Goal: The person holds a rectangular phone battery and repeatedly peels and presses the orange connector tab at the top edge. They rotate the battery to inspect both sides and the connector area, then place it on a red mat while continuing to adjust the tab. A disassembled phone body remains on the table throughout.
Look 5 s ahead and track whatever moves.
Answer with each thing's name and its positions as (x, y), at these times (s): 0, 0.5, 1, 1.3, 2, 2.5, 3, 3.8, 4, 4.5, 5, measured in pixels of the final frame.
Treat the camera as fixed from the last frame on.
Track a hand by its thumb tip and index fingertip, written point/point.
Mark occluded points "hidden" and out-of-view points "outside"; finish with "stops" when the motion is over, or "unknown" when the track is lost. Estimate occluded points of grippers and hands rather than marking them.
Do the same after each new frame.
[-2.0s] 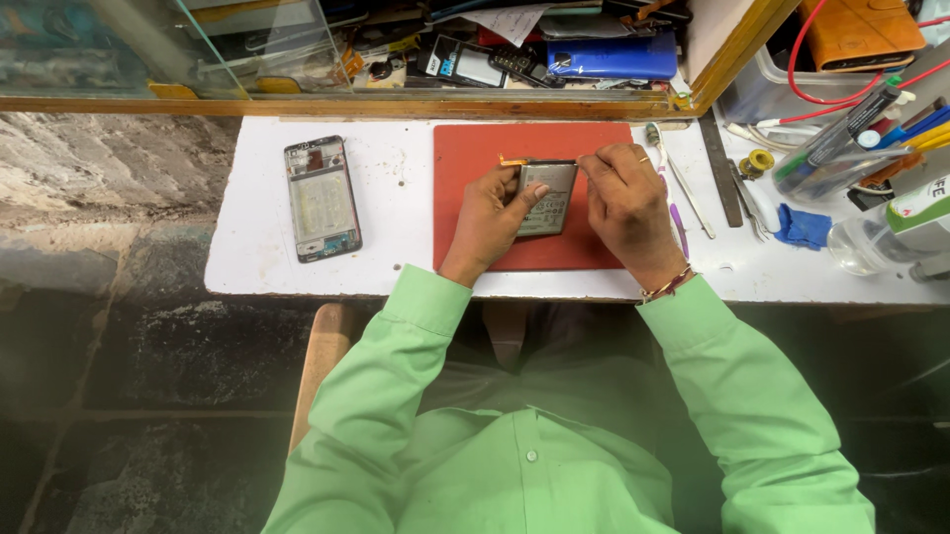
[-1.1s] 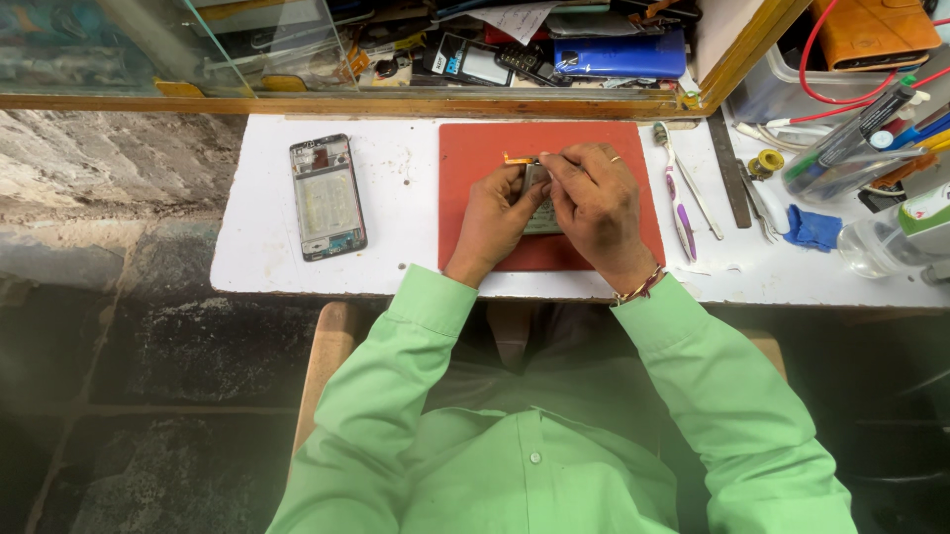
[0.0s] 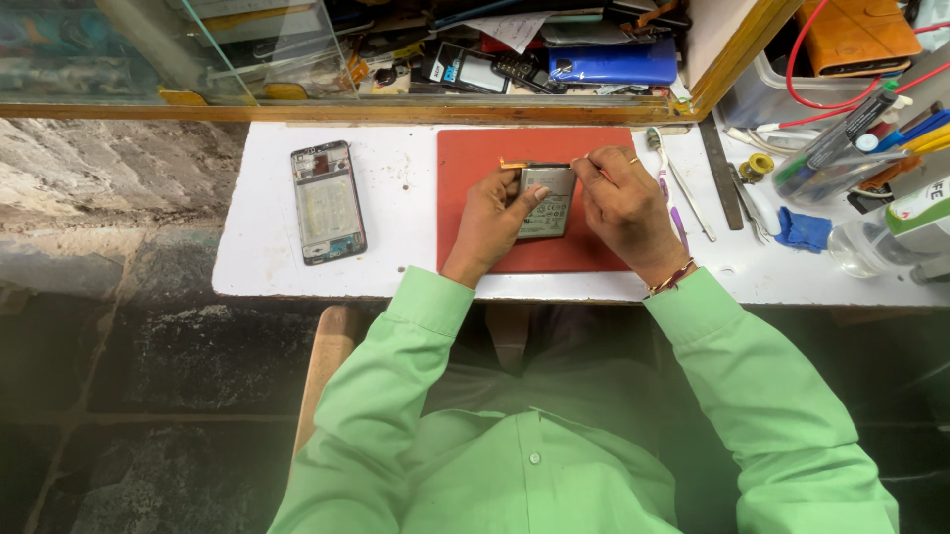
small silver razor blade: (574, 169) (624, 177) (671, 184) (702, 189) stops
right hand: (589, 180)/(576, 161) (687, 169)/(682, 149) (628, 176)/(631, 164) (565, 166)/(564, 170) (566, 162)/(571, 177) (568, 176)/(566, 165) (563, 172)/(563, 164) (566, 162)/(569, 165) (561, 162)/(562, 157) (556, 174)/(556, 167) (563, 180)/(564, 169)

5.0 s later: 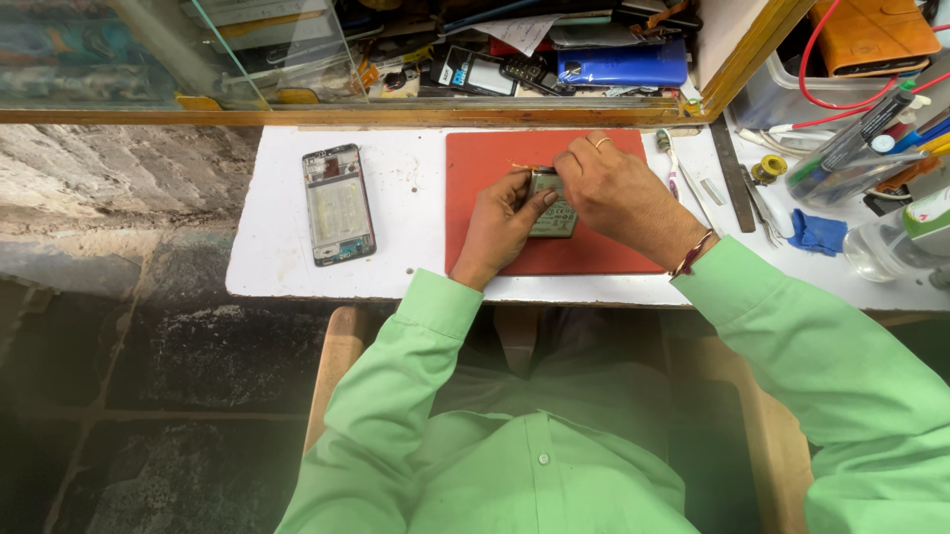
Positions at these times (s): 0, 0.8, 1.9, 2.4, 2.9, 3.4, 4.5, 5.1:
left hand: (551, 195)/(553, 185) (551, 195)/(551, 186) (546, 197)/(546, 170) (533, 156)/(506, 118) (553, 179)/(546, 180) (557, 182)/(548, 180) (565, 178)/(554, 174) (560, 168)/(553, 172)
right hand: (572, 183)/(573, 171) (574, 173)/(575, 169) (566, 189)/(567, 168) (557, 204)/(560, 183) stops

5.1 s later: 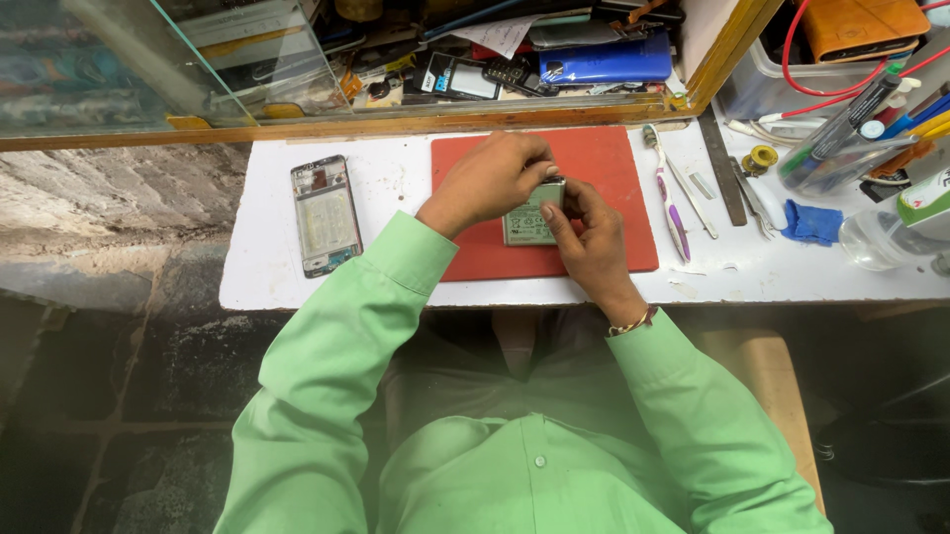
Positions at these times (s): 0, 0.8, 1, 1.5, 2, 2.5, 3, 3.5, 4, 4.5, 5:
left hand: (550, 169)/(543, 173) (551, 177)/(541, 173) (542, 153)/(530, 158) (549, 182)/(546, 176) (537, 189)/(538, 177) (548, 185)/(542, 170) (519, 187)/(515, 164) (534, 194)/(525, 173) stops
right hand: (544, 207)/(552, 183) (544, 207)/(552, 182) (544, 208)/(555, 186) (545, 206)/(554, 186) (544, 206)/(553, 183) (547, 207)/(556, 185) (553, 205)/(557, 186) (556, 182)/(557, 175) (557, 184)/(556, 176) (557, 179)/(557, 175) (551, 185)/(558, 182)

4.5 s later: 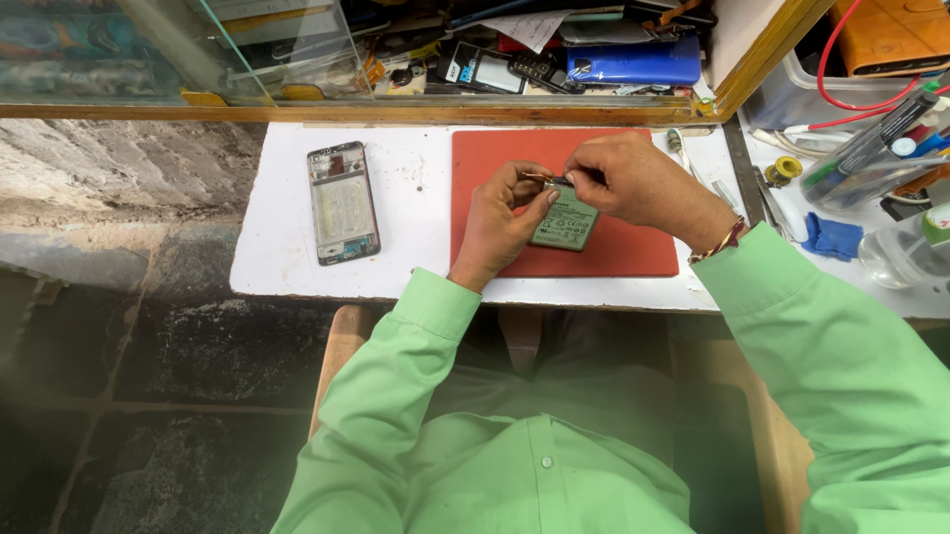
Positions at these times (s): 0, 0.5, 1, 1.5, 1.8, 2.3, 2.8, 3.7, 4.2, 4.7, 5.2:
left hand: (554, 195)/(547, 175) (554, 193)/(545, 176) (555, 193)/(548, 175) (555, 193)/(547, 175) (554, 196)/(547, 179) (556, 201)/(548, 182) (557, 195)/(548, 180) (541, 178)/(543, 166) (523, 180)/(525, 185) (530, 177)/(528, 177) (537, 178)/(531, 176)
right hand: (576, 179)/(575, 175) (569, 184)/(576, 181) (569, 175)/(568, 172) (567, 185)/(578, 183) (567, 191)/(580, 189) (569, 182)/(570, 183) (573, 175)/(575, 177) (565, 214)/(561, 201) stops

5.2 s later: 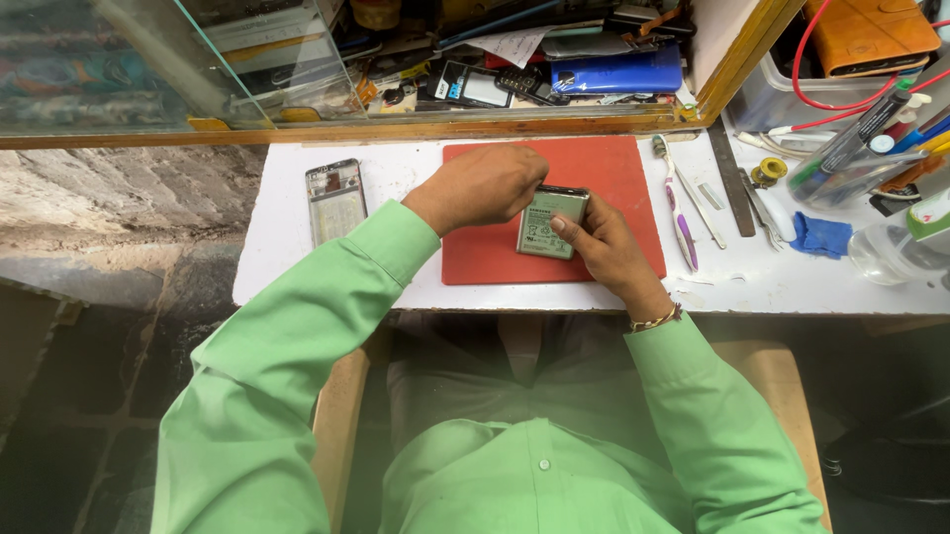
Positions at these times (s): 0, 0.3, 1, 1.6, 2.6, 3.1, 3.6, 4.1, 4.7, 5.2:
grey phone battery with orange connector tab: (552, 223) (551, 224) (549, 226) (547, 231) (554, 238) stops
left hand: (530, 187)/(524, 186) (560, 199)/(551, 189) (562, 191)/(547, 192) (562, 196)/(543, 202) (555, 209)/(547, 211) (551, 228)/(545, 227) (548, 223)/(549, 228) (545, 216)/(547, 227) (540, 231)/(542, 225) (534, 225)/(541, 221)
right hand: (555, 221)/(550, 208) (554, 222)/(550, 211) (551, 225)/(551, 215) (549, 237)/(549, 219) (578, 211)/(578, 218) (579, 219)/(580, 224) (575, 229)/(577, 227) (565, 232)/(565, 231) (566, 224)/(570, 229) (558, 228)/(562, 220)

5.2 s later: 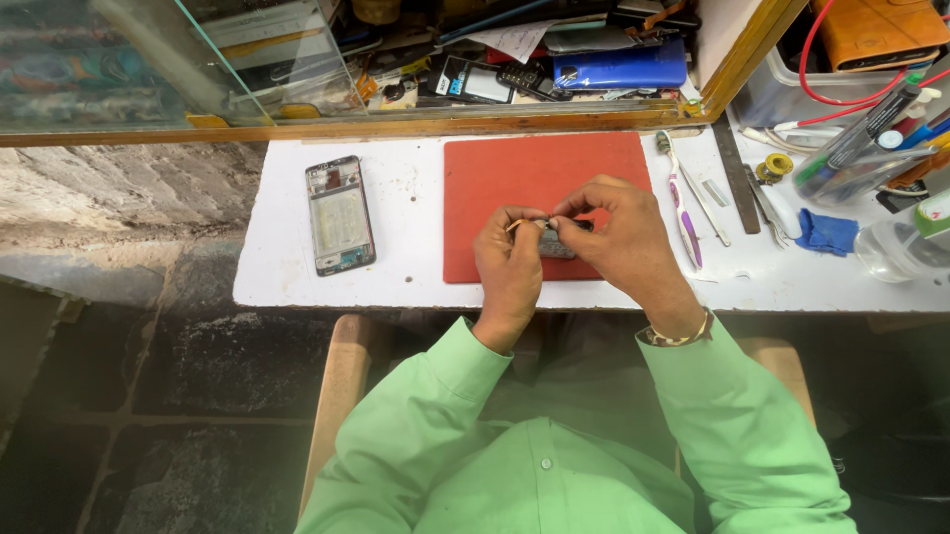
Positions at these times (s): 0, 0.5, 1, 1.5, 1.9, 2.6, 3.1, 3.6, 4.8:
right hand: (560, 225)/(564, 217) (555, 222)/(558, 218) (549, 233)/(560, 224) (556, 229)/(566, 221) (551, 238)/(556, 229) (545, 219)/(553, 218) (566, 210)/(563, 212) (566, 221)/(570, 225) (583, 219)/(583, 229)

